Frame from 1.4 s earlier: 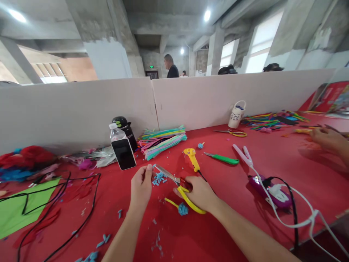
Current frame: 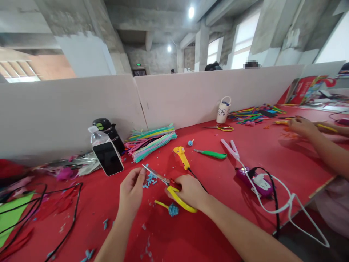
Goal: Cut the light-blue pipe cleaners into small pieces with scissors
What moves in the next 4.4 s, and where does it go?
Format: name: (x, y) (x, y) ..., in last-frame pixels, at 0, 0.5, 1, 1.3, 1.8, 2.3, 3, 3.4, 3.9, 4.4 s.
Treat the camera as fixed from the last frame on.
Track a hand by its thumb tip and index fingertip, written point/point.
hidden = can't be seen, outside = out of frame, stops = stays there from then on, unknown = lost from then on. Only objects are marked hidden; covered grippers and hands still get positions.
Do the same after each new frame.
yellow-handled scissors: (170, 185) (170, 185) (170, 184) (171, 185) (172, 185) (175, 179) (171, 187) stops
short light-blue pipe cleaner: (146, 166) (145, 167) (147, 167) (148, 168) (149, 169) (143, 170) (140, 174) stops
left hand: (146, 171)/(147, 174) (144, 172)/(145, 173) (146, 172)/(147, 173) (147, 172)/(148, 175) (148, 173)/(149, 175) (143, 173)/(145, 178) (138, 174)/(135, 187) stops
right hand: (167, 193)/(177, 194) (168, 192)/(177, 194) (169, 190)/(179, 191) (172, 192)/(180, 191) (173, 190)/(181, 191) (171, 186)/(183, 188) (168, 192)/(183, 193) stops

